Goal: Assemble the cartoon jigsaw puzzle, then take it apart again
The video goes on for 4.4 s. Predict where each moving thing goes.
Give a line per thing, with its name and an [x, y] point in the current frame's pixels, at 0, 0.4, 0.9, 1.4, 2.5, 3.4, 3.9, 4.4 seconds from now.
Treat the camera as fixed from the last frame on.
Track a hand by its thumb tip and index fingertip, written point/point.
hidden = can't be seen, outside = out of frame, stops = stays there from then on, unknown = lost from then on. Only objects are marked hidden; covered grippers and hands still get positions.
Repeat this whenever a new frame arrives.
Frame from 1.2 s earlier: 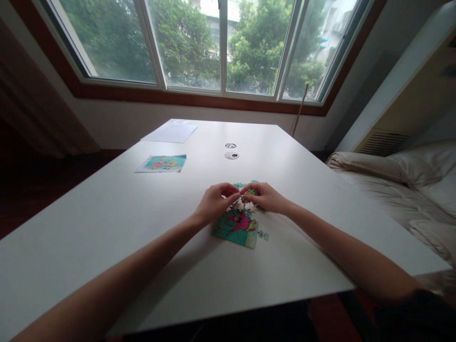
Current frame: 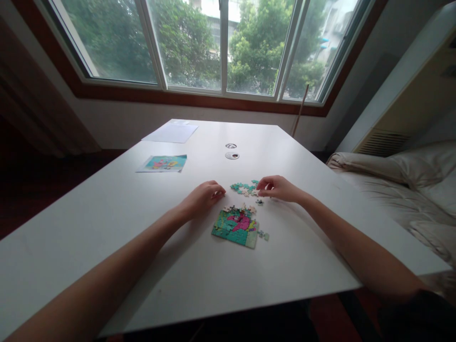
left hand: [222, 195]/[226, 196] [223, 190]/[231, 190] [222, 190]/[225, 189] [219, 195]/[217, 195] [225, 210]/[223, 207] [227, 208]/[225, 209] [220, 195]/[217, 199] [233, 209]/[235, 210]
right hand: [258, 195]/[258, 192] [255, 193]/[254, 192] [260, 196]/[256, 194] [260, 195]/[258, 193] [265, 186]/[264, 186] [267, 187]/[264, 181] [274, 182]/[270, 181] [246, 206]/[242, 205]

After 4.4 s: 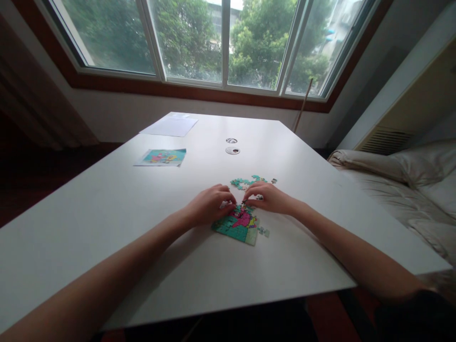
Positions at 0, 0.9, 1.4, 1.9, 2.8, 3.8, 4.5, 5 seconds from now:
left hand: [234, 206]/[236, 207] [236, 208]/[238, 205] [236, 200]/[240, 202] [244, 187]/[246, 188] [237, 206]/[237, 203] [235, 197]/[236, 198] [226, 197]/[219, 178] [241, 189]/[238, 174]
right hand: [247, 203]/[243, 202] [257, 203]/[259, 200] [261, 188]/[256, 188] [260, 189]/[257, 185] [248, 213]/[244, 206] [243, 202]/[242, 203] [272, 208]/[265, 171] [241, 198]/[238, 174]

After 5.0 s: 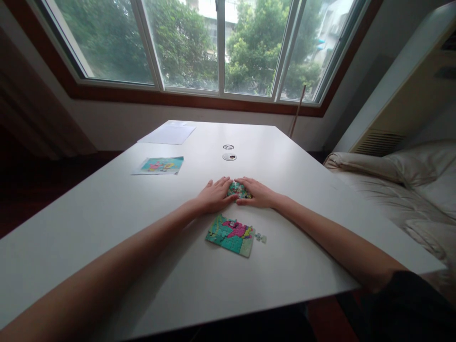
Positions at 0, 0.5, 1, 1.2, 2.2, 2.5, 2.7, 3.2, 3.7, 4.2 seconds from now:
cartoon jigsaw puzzle: [230, 236] [230, 236] [231, 234] [232, 234] [240, 223] [239, 227] [236, 225] [229, 233] stops
pile of loose puzzle pieces: [239, 191] [235, 190] [228, 191] stops
teal and pink puzzle corner section: hidden hidden hidden hidden hidden [251, 222] [251, 217] [246, 204] [244, 201] [244, 197]
left hand: [237, 196]/[234, 181] [228, 194]/[229, 186] [213, 241]/[221, 216] [215, 242]/[220, 218] [240, 235]/[237, 216] [236, 237]/[236, 219] [237, 234]/[235, 217] [241, 221]/[240, 212] [241, 204]/[237, 205] [240, 200]/[235, 200]
right hand: [237, 204]/[234, 181] [254, 231]/[240, 188] [247, 202]/[245, 177] [242, 216]/[242, 203] [253, 238]/[245, 211] [249, 226]/[244, 219] [248, 223]/[244, 215] [245, 206]/[245, 197] [241, 199]/[243, 192] [239, 201]/[241, 189]

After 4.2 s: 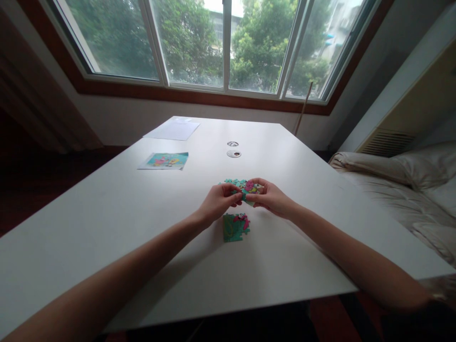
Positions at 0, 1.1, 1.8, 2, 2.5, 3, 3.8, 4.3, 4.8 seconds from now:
left hand: [246, 196]/[242, 196] [246, 194]/[243, 197] [243, 194]/[240, 196] [243, 194]/[240, 195] [238, 189]/[235, 189] [251, 200]/[246, 200] [241, 193]/[238, 193] stops
right hand: [246, 197]/[248, 185] [245, 196]/[247, 184] [247, 193]/[246, 187] [247, 192]/[246, 188] [249, 189]/[253, 188] [247, 187]/[249, 187] [251, 186]/[247, 183] [249, 183]/[245, 184] [251, 182]/[250, 191]

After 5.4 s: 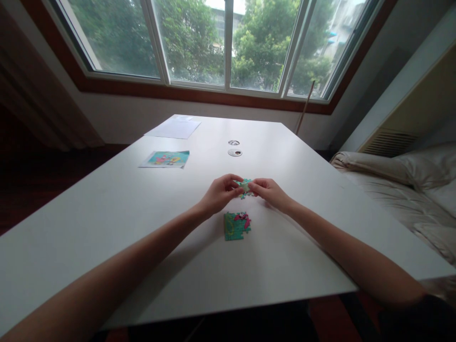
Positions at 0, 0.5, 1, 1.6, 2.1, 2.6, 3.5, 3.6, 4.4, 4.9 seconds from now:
left hand: [247, 190]/[245, 185] [235, 192]/[237, 189] [236, 237]/[230, 216] [232, 233]/[228, 213] [233, 217]/[234, 216] [239, 210]/[238, 208] [233, 204]/[232, 201] [235, 217]/[236, 205] [230, 226]/[233, 213] [235, 219]/[234, 218]
right hand: [247, 185]/[254, 195] [251, 193]/[250, 193] [245, 211]/[249, 209] [246, 233]/[244, 214] [247, 222]/[245, 214] [252, 194]/[249, 193] [254, 195]/[254, 190] [252, 200]/[252, 196] [245, 225]/[245, 218] [247, 216]/[247, 213]

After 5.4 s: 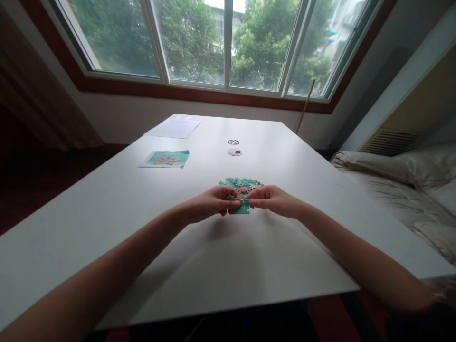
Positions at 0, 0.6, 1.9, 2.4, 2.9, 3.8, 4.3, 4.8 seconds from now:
cartoon jigsaw puzzle: [240, 206] [241, 201] [241, 194] [244, 190] [244, 189] [238, 192] [245, 191] [245, 190]
left hand: [245, 205]/[239, 206] [246, 202]/[241, 198] [244, 193]/[237, 187] [247, 194]/[239, 187] [247, 193]/[239, 185] [242, 189]/[239, 187] [235, 192]/[236, 183] [237, 177]/[239, 170]
right hand: [250, 204]/[243, 203] [245, 198]/[250, 204] [243, 196]/[247, 199] [250, 189]/[251, 193] [249, 190]/[253, 193] [250, 188]/[250, 190] [251, 187]/[252, 187] [255, 207]/[259, 174]

